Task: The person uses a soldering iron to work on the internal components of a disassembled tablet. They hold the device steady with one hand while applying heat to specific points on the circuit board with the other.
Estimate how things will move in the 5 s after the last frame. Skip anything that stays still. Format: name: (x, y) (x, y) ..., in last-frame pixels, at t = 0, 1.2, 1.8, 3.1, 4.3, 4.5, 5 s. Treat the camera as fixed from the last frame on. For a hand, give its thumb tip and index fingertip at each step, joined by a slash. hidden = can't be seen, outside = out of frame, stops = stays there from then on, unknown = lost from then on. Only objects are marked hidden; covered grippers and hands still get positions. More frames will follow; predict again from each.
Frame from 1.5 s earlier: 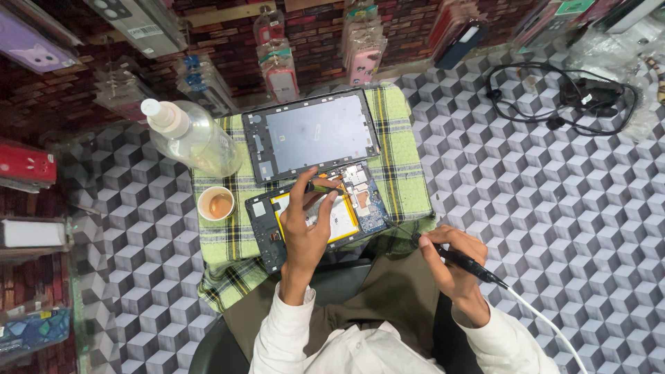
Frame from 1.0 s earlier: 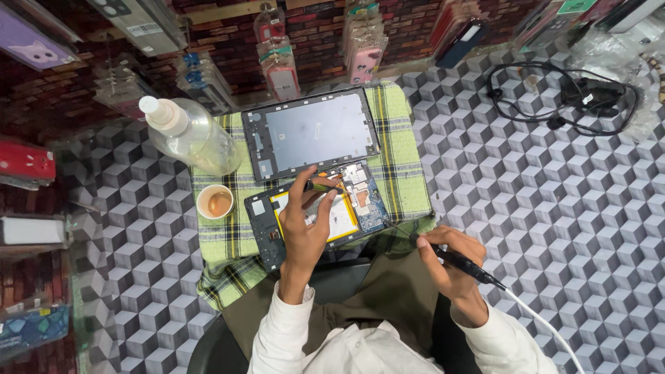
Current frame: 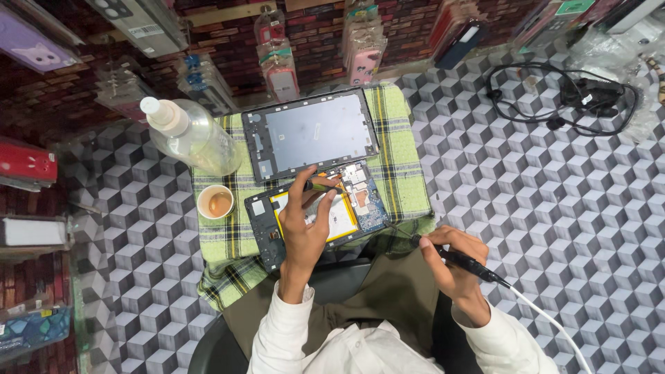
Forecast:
black soldering iron with white cord: (453, 256) (445, 263) (436, 266) stops
right hand: (425, 238)/(429, 244) (417, 245)/(420, 249) (408, 249)/(412, 251) (400, 246)/(406, 248) (405, 243)/(412, 245) stops

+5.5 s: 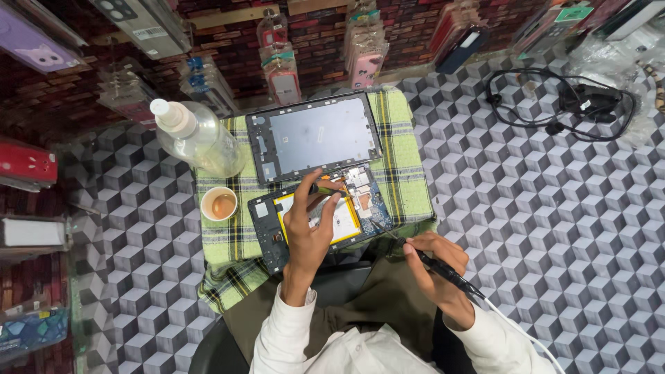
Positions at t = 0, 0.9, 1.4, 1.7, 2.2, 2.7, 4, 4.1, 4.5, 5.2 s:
black soldering iron with white cord: (434, 265) (437, 264) (436, 265) (435, 265) (434, 265) (433, 266) (433, 264) (433, 265) (446, 258) (437, 263)

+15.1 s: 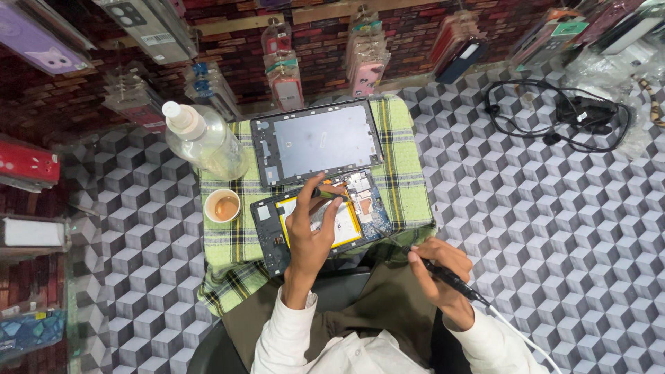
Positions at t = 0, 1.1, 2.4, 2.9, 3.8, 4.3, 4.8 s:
black soldering iron with white cord: (437, 270) (442, 264) (444, 267) (443, 268) (451, 265) (450, 242) (423, 200)
right hand: (413, 250)/(418, 253) (418, 246)/(423, 249) (419, 246)/(424, 248) (418, 248)/(423, 250) (426, 245)/(431, 249) (423, 225)/(433, 220) (406, 188)/(406, 171)

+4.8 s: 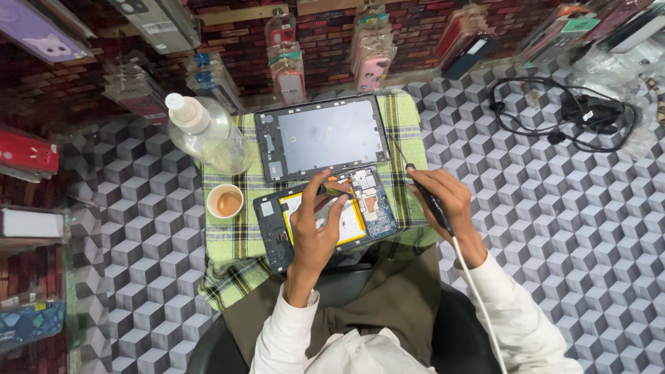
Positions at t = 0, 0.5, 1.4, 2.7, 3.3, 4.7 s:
black soldering iron with white cord: (428, 197) (438, 204) (428, 192) (447, 230) stops
small green and black precision screwdriver: (335, 192) (335, 192) (337, 190) (336, 189) (352, 161) (298, 157)
left hand: (343, 198)/(326, 169) (342, 198)/(326, 170) (344, 195)/(328, 167) (342, 196)/(327, 167) (359, 168)/(350, 137) (305, 162)/(286, 134)
right hand: (411, 185)/(411, 168) (416, 194)/(423, 183) (410, 185)/(412, 181) (429, 222)/(428, 224) (427, 225)/(427, 226) (425, 227)/(426, 227)

